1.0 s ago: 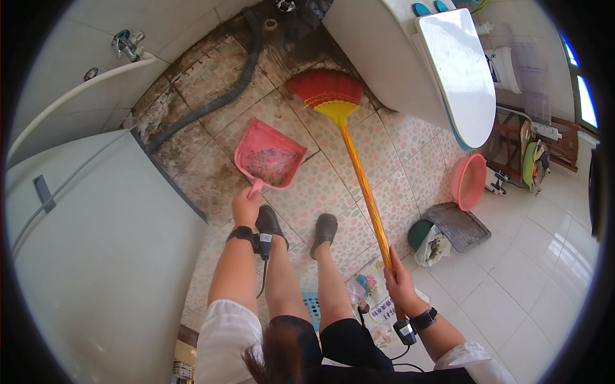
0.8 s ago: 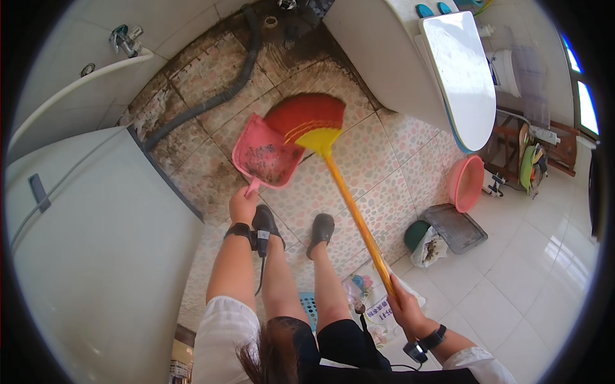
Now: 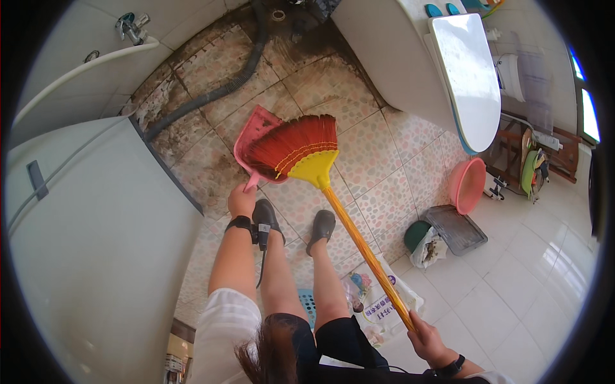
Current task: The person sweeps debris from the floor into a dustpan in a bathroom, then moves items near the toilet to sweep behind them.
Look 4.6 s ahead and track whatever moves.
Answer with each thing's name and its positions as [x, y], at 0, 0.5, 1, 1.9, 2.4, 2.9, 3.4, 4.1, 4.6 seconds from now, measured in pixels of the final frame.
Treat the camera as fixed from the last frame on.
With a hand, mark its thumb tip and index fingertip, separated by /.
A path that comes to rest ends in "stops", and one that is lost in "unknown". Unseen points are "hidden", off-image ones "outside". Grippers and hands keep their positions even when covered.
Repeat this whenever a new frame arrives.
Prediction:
pink dustpan: [258, 144] [268, 142] [306, 157] [268, 139] [287, 141] [292, 139] stops
red and yellow broom: [325, 187] [384, 177] [408, 209] [412, 210] [403, 206] [382, 179] stops
left hand: [254, 187]/[250, 188] [251, 196]/[245, 187] [263, 206]/[258, 197] [252, 176]/[250, 168] [280, 175]/[279, 175] [287, 190]/[280, 188] [243, 283]/[240, 276] outside unknown
right hand: [410, 334]/[412, 312] [412, 331]/[421, 308] [394, 346]/[400, 327] [443, 292]/[447, 291] [436, 299]/[439, 294] [429, 295]/[433, 289] [438, 276]/[440, 269] [398, 335]/[400, 321] [342, 372]/[331, 351]

